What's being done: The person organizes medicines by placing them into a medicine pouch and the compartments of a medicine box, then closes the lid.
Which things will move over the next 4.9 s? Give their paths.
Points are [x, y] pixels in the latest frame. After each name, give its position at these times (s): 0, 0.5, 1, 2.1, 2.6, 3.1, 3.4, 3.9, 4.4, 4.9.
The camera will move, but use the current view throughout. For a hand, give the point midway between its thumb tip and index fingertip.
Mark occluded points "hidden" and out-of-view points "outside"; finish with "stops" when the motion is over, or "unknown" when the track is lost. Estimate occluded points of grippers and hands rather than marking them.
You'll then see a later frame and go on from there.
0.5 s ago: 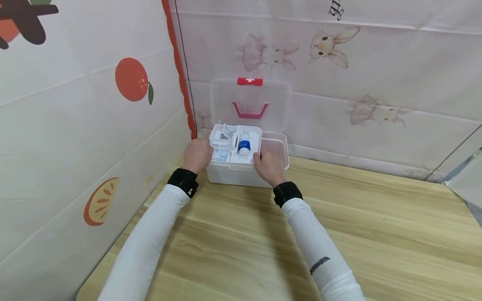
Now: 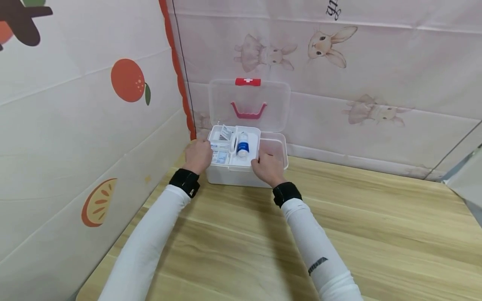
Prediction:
left hand: [205, 150] [204, 148] [206, 147] [203, 149] [204, 146] [204, 145] [204, 145] [203, 146] [201, 147] [200, 120]
right hand: [253, 160] [253, 159] [256, 160] [255, 161] [251, 157] [254, 159] [253, 155] [254, 153] [286, 171] [279, 178]

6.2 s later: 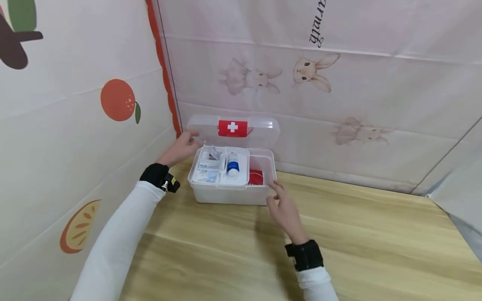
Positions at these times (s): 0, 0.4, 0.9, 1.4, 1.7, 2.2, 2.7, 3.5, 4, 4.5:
translucent first aid box with red handle and latch: [233, 172] [233, 172] [225, 173] [224, 173] [226, 173] [226, 172] [226, 172] [238, 177] [258, 188] [271, 198]
white compartment tray of medicines: [221, 166] [221, 166] [221, 166] [221, 166] [221, 166] [221, 166] [221, 166] [229, 171] [248, 181] [258, 190]
left hand: [197, 138] [193, 155] [182, 171] [180, 176] [190, 172] [190, 170] [192, 157] [207, 169] [225, 185] [234, 193]
right hand: [262, 188] [241, 159] [227, 180] [227, 195] [229, 196] [253, 191] [262, 166] [271, 173] [285, 197] [300, 209]

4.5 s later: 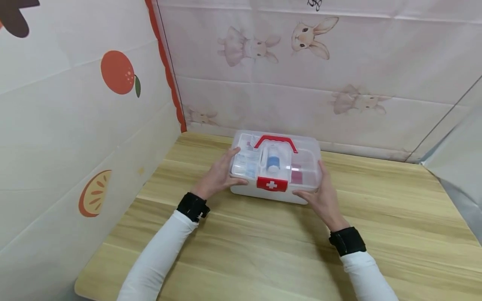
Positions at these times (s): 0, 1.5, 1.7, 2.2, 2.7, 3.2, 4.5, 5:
translucent first aid box with red handle and latch: [276, 166] [296, 187] stops
white compartment tray of medicines: [262, 161] [281, 180] stops
left hand: [240, 165] [256, 188] [259, 190] [277, 196] stops
right hand: [303, 175] [329, 203] [323, 204] [308, 202] stops

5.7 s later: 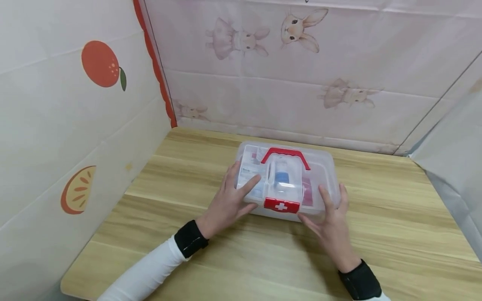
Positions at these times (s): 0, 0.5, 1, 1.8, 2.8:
translucent first aid box with red handle and latch: [285, 181] [285, 181] [275, 175] [254, 155] [249, 145]
white compartment tray of medicines: [270, 176] [270, 176] [261, 171] [242, 151] [238, 141]
left hand: [255, 191] [252, 191] [246, 188] [229, 163] [225, 150]
right hand: [305, 201] [308, 201] [299, 191] [276, 162] [272, 151]

